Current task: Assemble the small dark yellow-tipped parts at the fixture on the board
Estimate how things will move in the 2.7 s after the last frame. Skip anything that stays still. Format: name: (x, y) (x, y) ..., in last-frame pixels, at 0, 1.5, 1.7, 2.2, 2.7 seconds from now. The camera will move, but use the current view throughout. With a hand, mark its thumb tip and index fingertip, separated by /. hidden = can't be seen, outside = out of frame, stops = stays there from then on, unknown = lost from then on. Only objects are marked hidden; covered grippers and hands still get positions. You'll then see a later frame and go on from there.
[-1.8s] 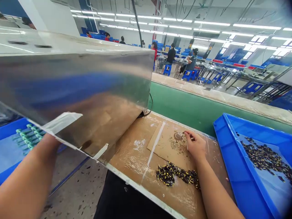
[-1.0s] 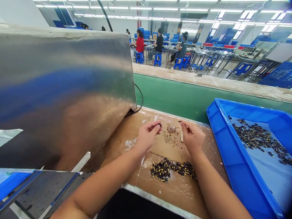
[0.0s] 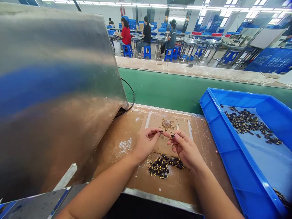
small dark flat plastic piece: (161, 132) (163, 133) (163, 134) (164, 135) (165, 136)
left hand: (161, 133)/(162, 131) (166, 136)/(163, 134) (165, 135)/(161, 135) (165, 137)/(161, 135) (166, 139)/(163, 137)
right hand: (175, 133)/(174, 135) (175, 138)/(172, 139) (178, 136)/(175, 138) (173, 141)/(172, 137) (170, 144)/(169, 139)

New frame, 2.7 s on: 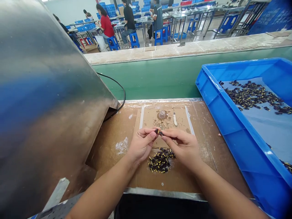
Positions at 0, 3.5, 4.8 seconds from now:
right hand: (164, 138)/(161, 134) outside unknown

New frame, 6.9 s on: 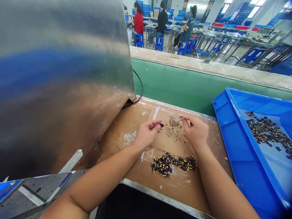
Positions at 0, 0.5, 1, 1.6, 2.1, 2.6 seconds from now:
small dark flat plastic piece: (162, 125) (165, 129) (172, 135) (171, 133) (172, 135) (172, 137)
small dark yellow-tipped part: (181, 117) (180, 135) (183, 139) (175, 139) stops
left hand: (161, 126)/(162, 121) (164, 130)/(167, 128) (168, 140)/(175, 140) (171, 134)/(169, 134) (172, 136)/(170, 135) (173, 139)/(171, 137)
right hand: (186, 118)/(184, 117) (183, 134)/(184, 134) (186, 139)/(185, 139) (177, 145)/(176, 138) stops

